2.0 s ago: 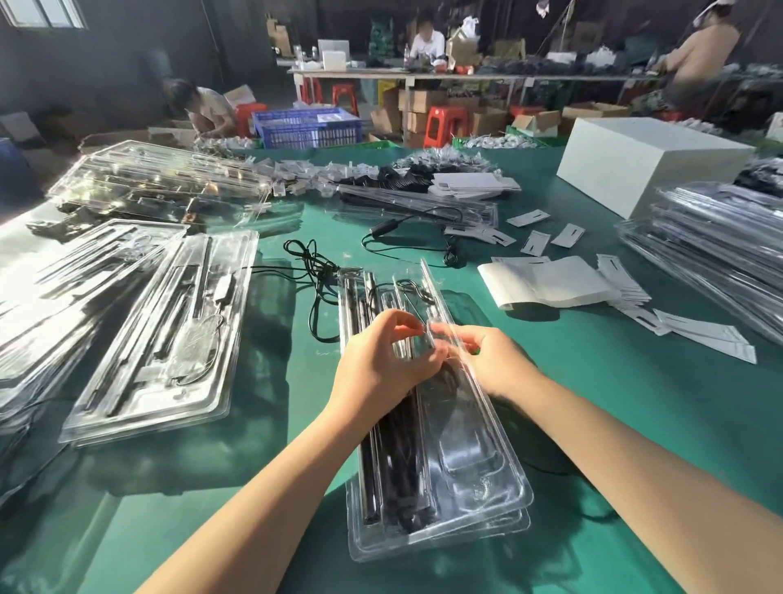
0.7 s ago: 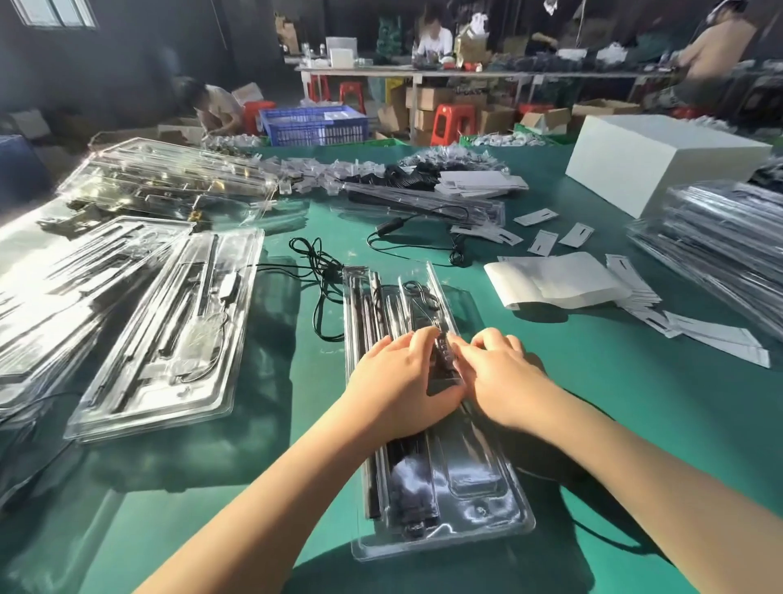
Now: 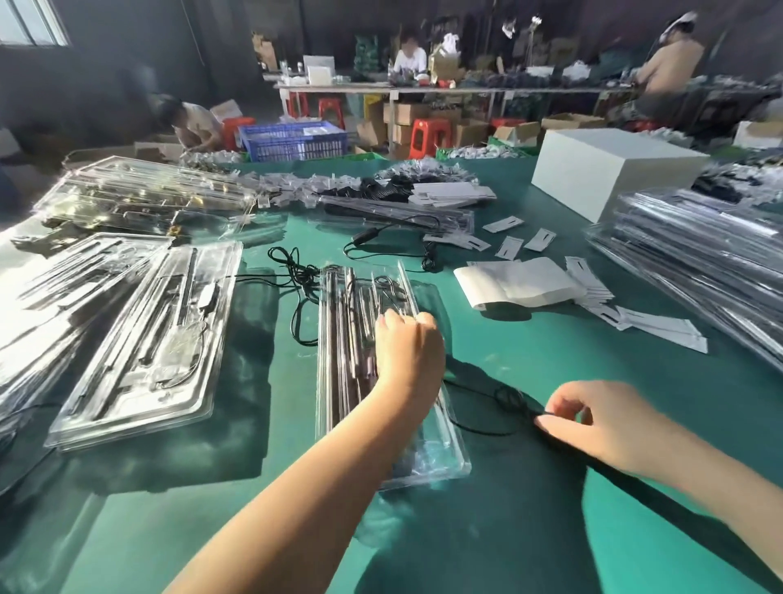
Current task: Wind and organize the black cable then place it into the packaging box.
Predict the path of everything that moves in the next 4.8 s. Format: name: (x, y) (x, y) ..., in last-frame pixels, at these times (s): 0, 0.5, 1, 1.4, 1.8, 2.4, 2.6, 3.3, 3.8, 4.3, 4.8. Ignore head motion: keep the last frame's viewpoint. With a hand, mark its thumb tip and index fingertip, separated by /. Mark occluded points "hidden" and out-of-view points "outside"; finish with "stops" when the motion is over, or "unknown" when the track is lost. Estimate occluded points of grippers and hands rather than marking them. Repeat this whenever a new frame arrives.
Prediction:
clear plastic blister package with black rods: (382, 367) (361, 380) (360, 380) (361, 382) stops
black cable: (516, 404) (463, 326) (477, 367) (477, 349) (427, 333) (396, 313) (399, 311) (397, 309) (388, 304) (393, 306) (381, 307)
left hand: (426, 329)/(417, 330) (401, 339)/(417, 318) (399, 345)/(414, 347) (395, 342)/(418, 351) (437, 310)/(432, 340) (409, 293)/(418, 298) (407, 290)/(418, 286) (403, 297)/(412, 289) (408, 295)/(413, 297) (415, 302)/(424, 290) (403, 295)/(414, 296)
right hand: (533, 420)/(554, 427) (494, 301)/(455, 322) (441, 394)/(415, 380) (507, 317)/(487, 292) (439, 301)/(428, 280) (443, 296)/(424, 301) (427, 318)/(429, 334) (456, 305)/(451, 296) (406, 281)/(404, 263) (425, 249)/(428, 236) (420, 287)/(426, 280)

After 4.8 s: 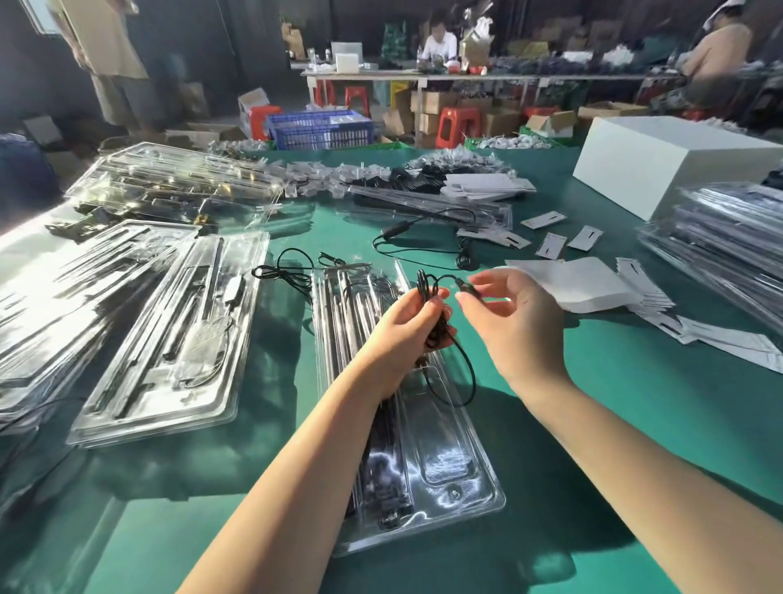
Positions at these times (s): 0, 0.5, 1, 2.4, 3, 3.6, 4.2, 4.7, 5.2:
clear plastic blister package with black rods: (398, 399) (398, 399) (398, 399) (398, 399) (398, 399) (385, 380) (389, 319) stops
black cable: (434, 318) (438, 317) (450, 347) (467, 356) (438, 345) (454, 335) (467, 333) (456, 344) (432, 371)
left hand: (441, 297)/(453, 297) (443, 303)/(456, 299) (449, 318)/(409, 271) (486, 341)/(490, 316) (448, 280)/(457, 281) (474, 477)/(453, 431) (445, 407)/(418, 400) (423, 365)/(414, 362) (415, 360)/(413, 351)
right hand: (462, 289)/(469, 281) (462, 327)/(445, 309) (467, 297)/(441, 294) (474, 358)/(474, 373) (451, 362)/(452, 365) (457, 334)/(461, 352) (471, 322)/(468, 340) (454, 333)/(451, 344) (426, 348)/(441, 354)

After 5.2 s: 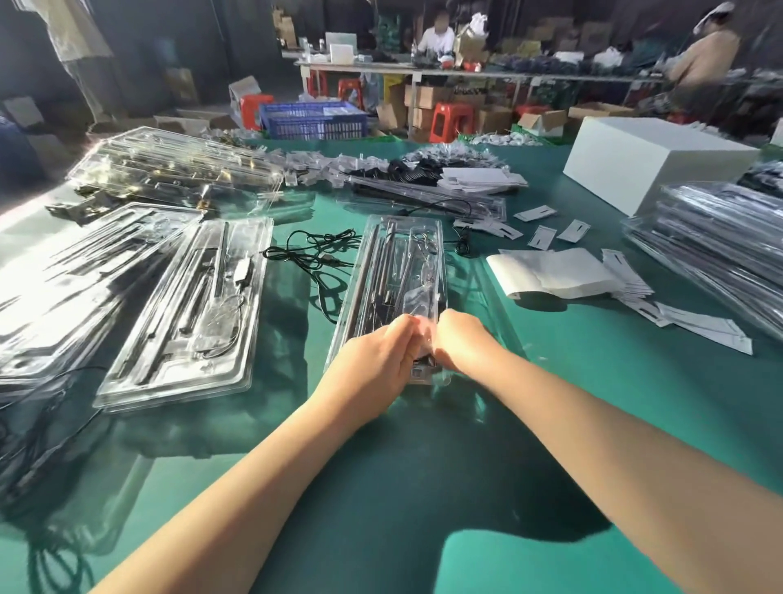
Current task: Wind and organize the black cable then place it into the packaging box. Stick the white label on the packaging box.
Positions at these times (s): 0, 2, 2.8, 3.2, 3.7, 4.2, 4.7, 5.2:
white printed label card: (706, 327) (717, 315) (658, 308) (479, 357) (456, 341) (449, 323) (477, 310) (453, 315)
left hand: (419, 333)/(416, 327) (443, 352)/(430, 327) (441, 355)/(431, 328) (439, 349)/(429, 325) (436, 344)/(429, 316) stops
right hand: (426, 327)/(440, 334) (684, 330)/(690, 332) (653, 301)/(663, 300) (467, 357)/(467, 355) (436, 342)/(435, 337) (438, 330)/(435, 325) (471, 316)/(471, 310) (456, 319)/(452, 319)

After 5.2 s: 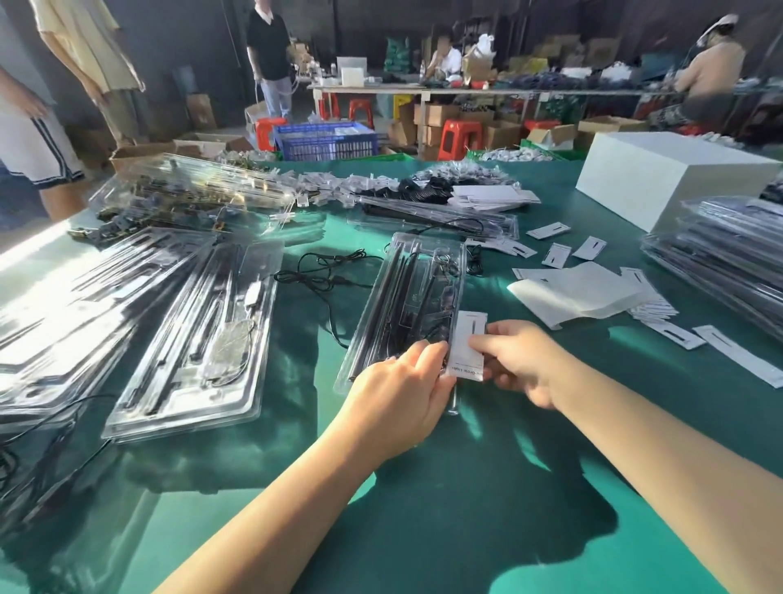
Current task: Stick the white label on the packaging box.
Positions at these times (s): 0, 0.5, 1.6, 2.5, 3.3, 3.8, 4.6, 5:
clear plastic blister package with black rods: (410, 314) (410, 315) (410, 315) (414, 316) (412, 315) (422, 319) (368, 286) (369, 292)
white printed label card: (467, 345) (448, 346) (439, 343) (434, 335) (436, 345) (451, 338) (433, 310) (430, 310)
left hand: (450, 371)/(442, 341) (447, 373)/(438, 342) (454, 382)/(444, 343) (432, 383)/(438, 358) (455, 411)/(445, 365) (484, 389)/(474, 360) (404, 332)/(402, 325) (399, 333)/(391, 324)
right hand: (470, 343)/(466, 344) (444, 340)/(445, 339) (453, 329)/(432, 335) (453, 332)/(438, 335) (452, 326)/(459, 356) (466, 338)/(459, 339) (461, 354)/(468, 354) (459, 355)/(464, 352)

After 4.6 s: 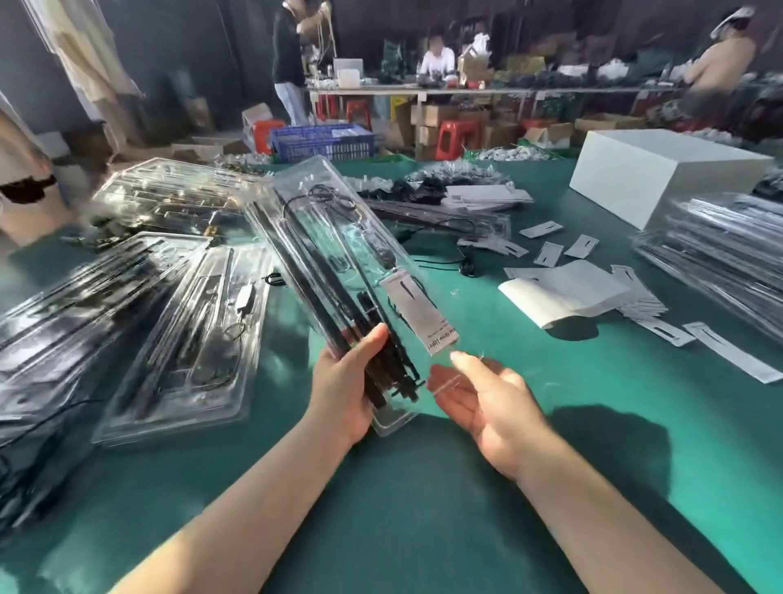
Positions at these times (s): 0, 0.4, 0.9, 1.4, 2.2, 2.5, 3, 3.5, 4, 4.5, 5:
clear plastic blister package with black rods: (355, 288) (356, 294) (353, 297) (353, 292) (358, 301) (439, 340) (437, 351) (429, 336) (438, 316) (442, 370) (431, 376)
white printed label card: (420, 311) (417, 311) (419, 315) (421, 315) (423, 319) (472, 387) (467, 390) (467, 372) (483, 347) hidden hidden
left hand: (391, 333)/(390, 326) (387, 334)/(380, 325) (391, 336)/(382, 329) (389, 335)/(379, 327) (391, 336)/(384, 329) (431, 380)/(427, 380) (418, 367)/(410, 369) (407, 350)/(402, 353) (388, 330)/(410, 343) (447, 399)/(467, 377) (432, 399)/(449, 370)
right hand: (448, 354)/(455, 355) (447, 356)/(451, 352) (448, 366)/(455, 358) (444, 366)/(454, 353) (462, 350)/(452, 347) (486, 320)/(484, 350) (484, 329)/(470, 363) (482, 338)/(484, 372) (495, 318)/(476, 315) (572, 378)/(537, 368) (508, 350)/(497, 330)

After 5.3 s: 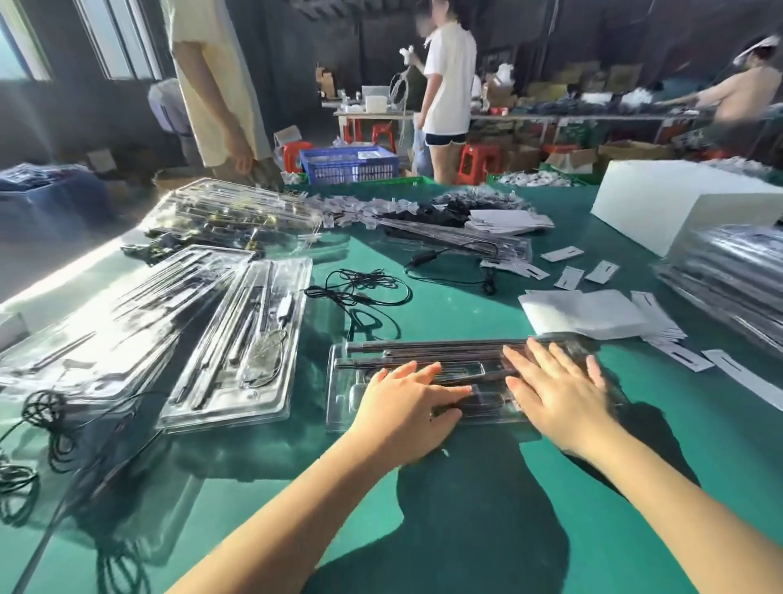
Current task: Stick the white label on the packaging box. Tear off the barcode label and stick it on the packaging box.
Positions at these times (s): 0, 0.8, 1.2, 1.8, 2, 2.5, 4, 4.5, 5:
black cable: (538, 388) (555, 385) (564, 383) stops
white sheet of barcode labels: (584, 314) (584, 314) (578, 312) (557, 267) (486, 285) (446, 336) (488, 364) (474, 369) (591, 301)
small barcode sticker: hidden hidden hidden (532, 285) (457, 294) (423, 316) hidden hidden (353, 281)
left hand: (459, 408)/(474, 384) (229, 310)/(211, 287) (440, 367)/(440, 339) (445, 357)/(444, 344) (439, 316)/(425, 309) (420, 335)/(419, 302) (491, 348)/(494, 348) (476, 350)/(474, 352) (340, 277)/(345, 283)
right hand: (510, 376)/(506, 343) (510, 375)/(514, 345) (602, 346)/(585, 309) (588, 259)/(580, 264) (516, 276)/(510, 276) (480, 321)/(478, 317) (467, 359)/(471, 356) (461, 370)/(469, 366) (617, 252)/(623, 254)

